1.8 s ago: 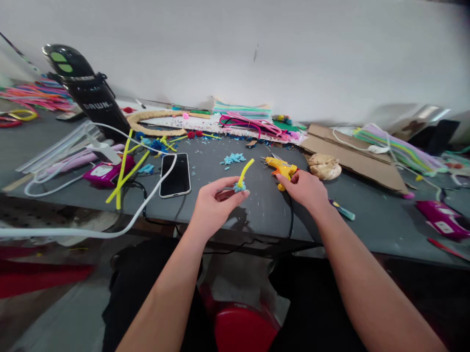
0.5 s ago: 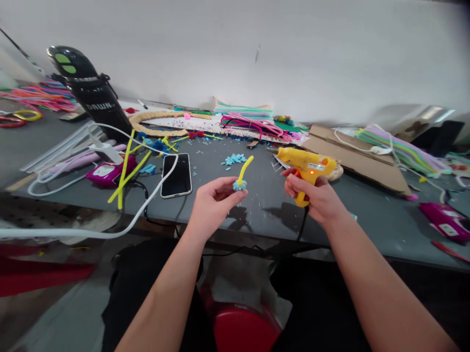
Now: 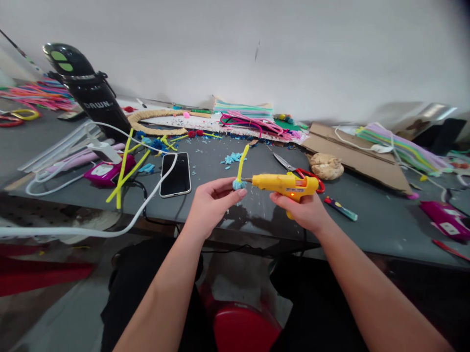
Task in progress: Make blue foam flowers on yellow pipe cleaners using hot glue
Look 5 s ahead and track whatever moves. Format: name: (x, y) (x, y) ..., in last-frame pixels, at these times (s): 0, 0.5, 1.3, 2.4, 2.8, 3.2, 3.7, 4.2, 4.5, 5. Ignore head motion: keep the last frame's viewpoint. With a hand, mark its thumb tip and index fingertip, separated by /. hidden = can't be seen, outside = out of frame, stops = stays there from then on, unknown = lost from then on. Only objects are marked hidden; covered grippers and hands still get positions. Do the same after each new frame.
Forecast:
yellow hot glue gun: (288, 185) (287, 185) (287, 185) (281, 165) stops
left hand: (247, 194)/(243, 180) (247, 192)/(244, 180) (246, 190)/(240, 181) (234, 184)/(238, 176) (239, 187)/(239, 179) (243, 191)/(244, 181) (245, 190)/(245, 182) stops
right hand: (271, 198)/(270, 193) (272, 198)/(269, 195) (273, 199)/(270, 195) (269, 172)/(281, 169) (267, 181)/(267, 172) (256, 190)/(252, 187) (258, 189)/(257, 191) (258, 190)/(255, 193) (259, 190)/(257, 194) (258, 192)/(256, 198)

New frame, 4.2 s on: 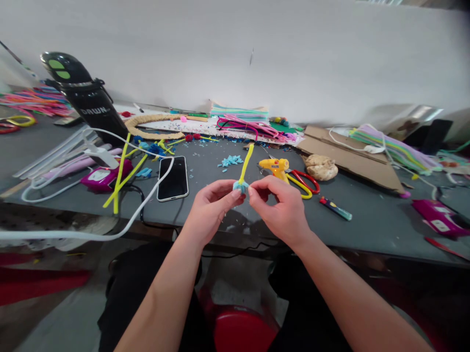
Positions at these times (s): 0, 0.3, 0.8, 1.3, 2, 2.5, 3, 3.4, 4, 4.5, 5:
blue flower on yellow pipe cleaner: (241, 182) (241, 182) (242, 183) (243, 182) (240, 181) (239, 180) (240, 182) (235, 178) (224, 174) stops
left hand: (241, 193)/(241, 185) (241, 194)/(241, 186) (242, 195)/(242, 186) (241, 193)/(242, 184) (238, 189)/(240, 183) (239, 190)/(239, 184) (238, 191)/(239, 185) (234, 187)/(236, 181) (223, 181)/(224, 176) stops
right hand: (252, 192)/(250, 195) (254, 193)/(251, 196) (253, 194)/(251, 200) (252, 196)/(251, 201) (253, 202)/(243, 183) (249, 204)/(240, 185) (249, 205)/(240, 187) (254, 203)/(244, 180) (254, 224)/(237, 193) (249, 224)/(231, 209) (247, 223)/(231, 208)

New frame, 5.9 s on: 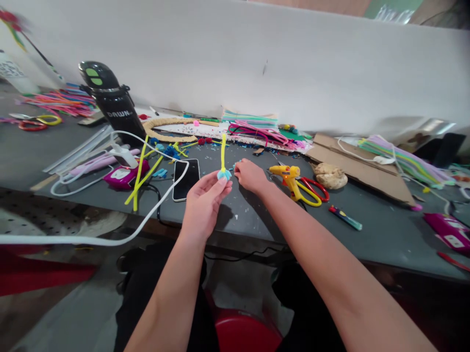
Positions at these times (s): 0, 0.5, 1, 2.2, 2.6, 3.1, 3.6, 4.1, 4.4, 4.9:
blue flower on yellow pipe cleaner: (223, 171) (245, 181) (253, 186) (255, 189) (255, 189) (257, 189) (258, 190) stops
small blue foam petal: hidden (255, 186) (259, 195) (263, 192) (263, 192) (262, 195) hidden hidden hidden hidden
left hand: (227, 179)/(224, 173) (249, 192)/(244, 182) (258, 198)/(252, 188) (260, 202)/(253, 185) (260, 202)/(254, 188) (258, 198)/(256, 192) (260, 199)/(255, 192) stops
right hand: (236, 174)/(235, 175) (259, 191)/(253, 187) (267, 202)/(261, 198) (268, 196)/(263, 192) (267, 197)/(267, 193) (268, 200)/(271, 196) (267, 200)/(277, 201) (268, 200)/(278, 205) (269, 200)/(281, 204) (267, 200)/(277, 201)

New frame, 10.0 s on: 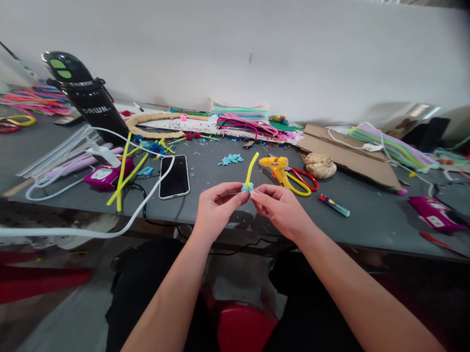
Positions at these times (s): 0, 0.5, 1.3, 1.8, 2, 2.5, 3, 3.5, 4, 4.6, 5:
blue flower on yellow pipe cleaner: (248, 184) (246, 184) (246, 184) (249, 185) (248, 185) (249, 187) (236, 179) (227, 174) (222, 173) (203, 169) (206, 171)
left hand: (249, 195)/(245, 187) (248, 195)/(246, 187) (247, 194)/(247, 185) (248, 196)/(247, 187) (249, 197)/(248, 187) (249, 199)/(249, 189) (237, 188)/(235, 180) (228, 183)/(225, 175) (225, 181)/(221, 174) (203, 175)/(203, 168) (205, 176)/(207, 169)
right hand: (254, 192)/(252, 202) (252, 191)/(256, 205) (250, 192)/(251, 204) (252, 191)/(252, 209) (251, 192)/(252, 209) (252, 193)/(252, 209) (297, 168)/(265, 190) (252, 232)/(237, 199) (244, 232)/(232, 212) (225, 164)/(224, 163) (230, 160)/(227, 160)

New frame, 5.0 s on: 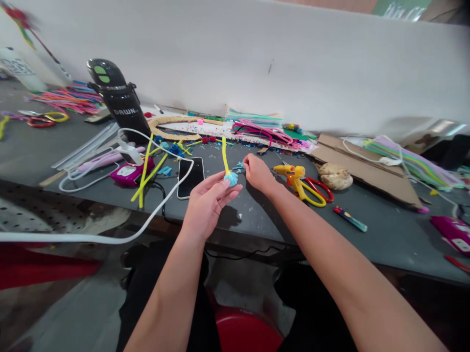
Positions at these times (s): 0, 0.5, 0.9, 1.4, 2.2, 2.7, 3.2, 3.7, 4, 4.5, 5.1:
yellow hot glue gun: (292, 173) (292, 173) (292, 173) (295, 171) (319, 196) (315, 196) (315, 196) (315, 197) (316, 197) (315, 184) (296, 176)
blue flower on yellow pipe cleaner: (229, 175) (242, 181) (252, 185) (260, 188) (262, 185) (262, 186) (262, 185) (262, 186) (263, 187) (260, 182) (260, 184)
left hand: (228, 180)/(229, 174) (244, 187)/(245, 180) (251, 190)/(256, 184) (258, 193)/(262, 189) (260, 190)/(261, 185) (260, 190)/(260, 185) (261, 191)/(260, 185) (262, 190)/(260, 186) (263, 192)/(263, 186) (260, 189)/(258, 182) (259, 191)/(259, 183)
right hand: (246, 165)/(243, 165) (257, 183)/(251, 179) (306, 196)/(306, 201) (286, 178)/(288, 182) (300, 208)/(298, 207) (298, 209)/(298, 211) (298, 209)/(297, 209) (297, 210)/(296, 211) (299, 209)/(298, 209) (300, 192)/(302, 196) (292, 186)/(297, 176)

